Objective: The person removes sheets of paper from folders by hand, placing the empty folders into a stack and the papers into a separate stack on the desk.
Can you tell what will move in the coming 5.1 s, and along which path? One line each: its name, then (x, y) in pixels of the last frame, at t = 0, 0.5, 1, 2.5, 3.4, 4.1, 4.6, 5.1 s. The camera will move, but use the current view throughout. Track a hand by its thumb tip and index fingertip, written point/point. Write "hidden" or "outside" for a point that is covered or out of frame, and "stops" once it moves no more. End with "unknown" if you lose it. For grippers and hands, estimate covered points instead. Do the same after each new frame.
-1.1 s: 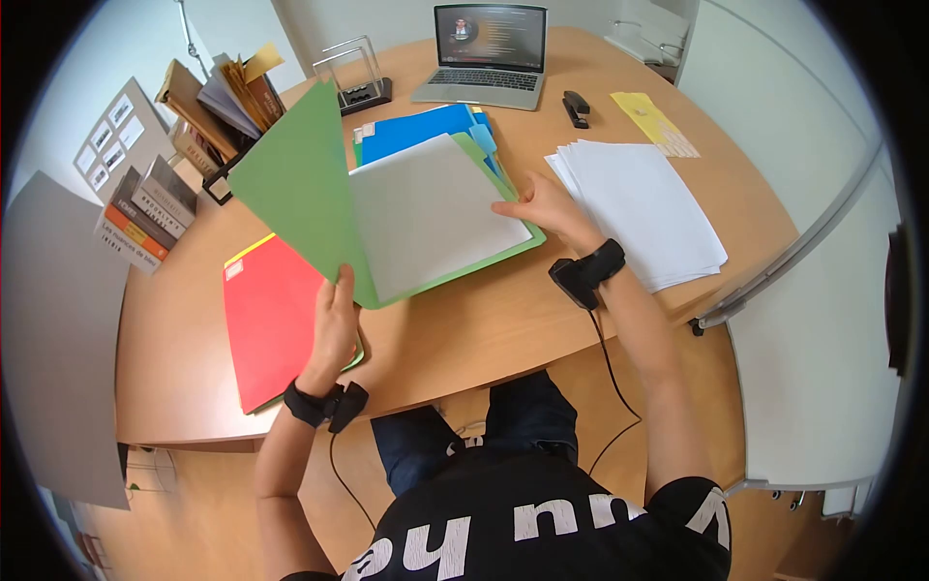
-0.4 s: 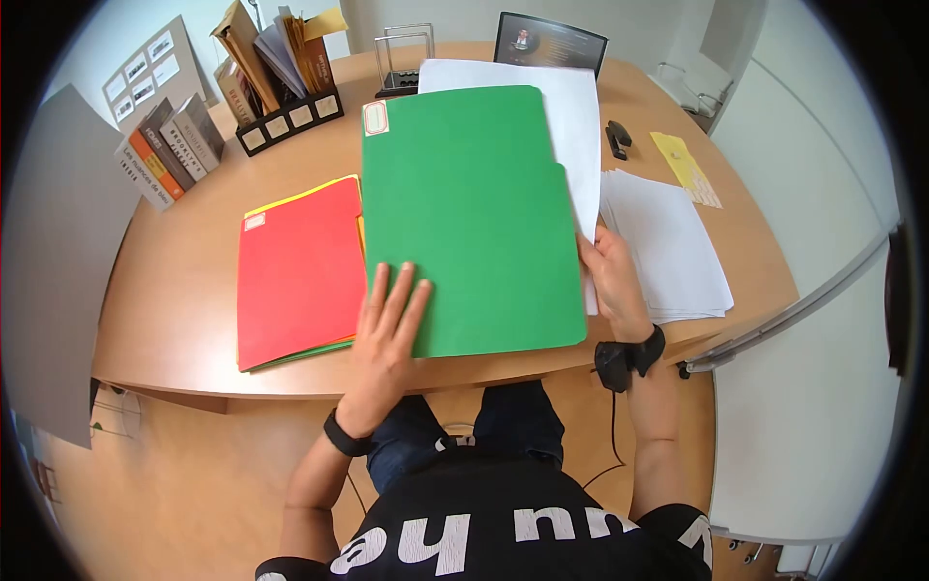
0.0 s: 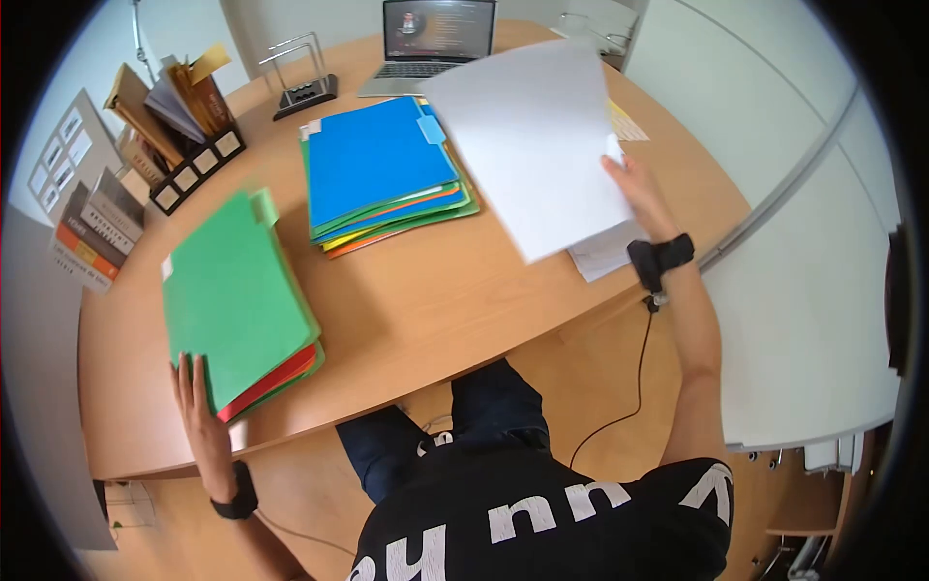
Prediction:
green folder: (237, 302) (242, 327) (242, 327) (242, 327) (242, 327) hidden hidden hidden
white sheet of paper: (534, 145) (593, 192) (597, 187) (597, 187) (597, 187) hidden hidden hidden
blue folder: (377, 157) (377, 157) (377, 157) (314, 217) (218, 315) (240, 317) stops
white sheet of paper: hidden hidden hidden (408, 185) (361, 189) (589, 193) (599, 190) (599, 190)
left hand: (200, 406)/(197, 359) (216, 441)/(211, 381) (361, 208)/(353, 179) (292, 272)/(308, 255) (207, 421)/(202, 378) (205, 356)/(205, 314) (367, 207)/(352, 181) (355, 206)/(343, 188)
right hand: (601, 164)/(595, 170) (639, 191)/(647, 189) (464, 163)/(462, 160) (466, 174)/(462, 169) (435, 178)/(438, 189) (641, 196)/(650, 191) (597, 220)/(600, 210) (482, 195)/(480, 200)

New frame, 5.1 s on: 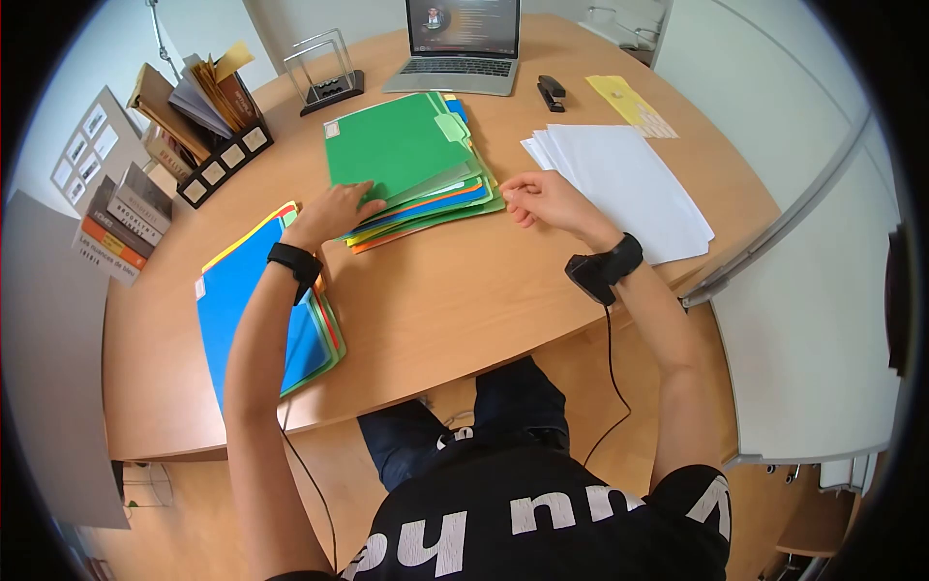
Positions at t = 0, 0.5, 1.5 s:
green folder: (395, 148) (357, 161) (289, 288)
white sheet of paper: hidden (408, 173) (433, 185)
left hand: (380, 202)/(368, 184) (326, 214)/(329, 195) (266, 388)/(261, 351)
right hand: (507, 193)/(506, 197) (481, 190)/(502, 180) (490, 220)/(509, 249)

